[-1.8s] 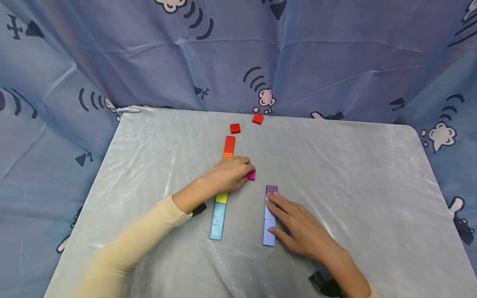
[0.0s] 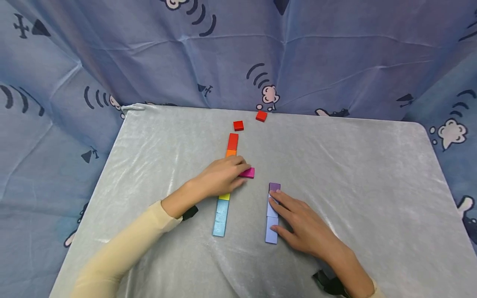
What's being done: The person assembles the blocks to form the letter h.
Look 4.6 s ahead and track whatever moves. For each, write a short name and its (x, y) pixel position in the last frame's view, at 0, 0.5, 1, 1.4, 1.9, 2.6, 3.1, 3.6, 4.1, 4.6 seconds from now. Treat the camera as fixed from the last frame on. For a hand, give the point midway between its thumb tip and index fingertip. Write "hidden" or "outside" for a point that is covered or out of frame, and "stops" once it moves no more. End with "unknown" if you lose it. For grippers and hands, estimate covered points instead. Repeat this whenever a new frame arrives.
small red square block: (238, 126) (238, 126) (238, 126) (241, 125) (241, 125) (242, 128) (241, 134) (244, 140) (256, 156) (261, 168)
left hand: (256, 175) (251, 156) (252, 131) (252, 124) (251, 128) (253, 128) (254, 134) (256, 139) (267, 155) (273, 167)

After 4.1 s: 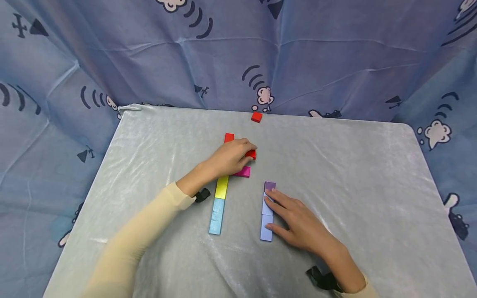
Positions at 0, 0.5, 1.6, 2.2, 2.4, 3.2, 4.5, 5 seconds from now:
small red square block: (251, 155) (256, 166) (254, 174) stops
left hand: (262, 154) (268, 166) (267, 173) stops

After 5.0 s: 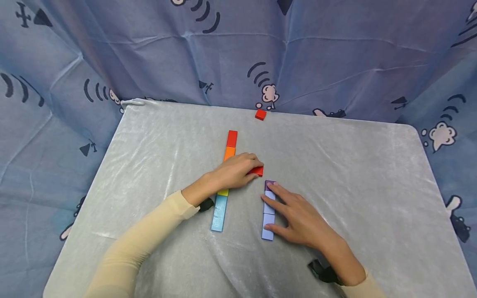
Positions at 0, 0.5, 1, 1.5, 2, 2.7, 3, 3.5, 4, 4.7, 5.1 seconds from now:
small red square block: (261, 114) (261, 114) (261, 114) (261, 114) (261, 114) (261, 121) (261, 124) (261, 128) (262, 136) (273, 160) (272, 169)
left hand: (269, 171) (269, 171) (268, 171) (270, 164) (274, 134) (276, 119) (274, 121) (271, 128) (272, 139) (284, 161) (285, 171)

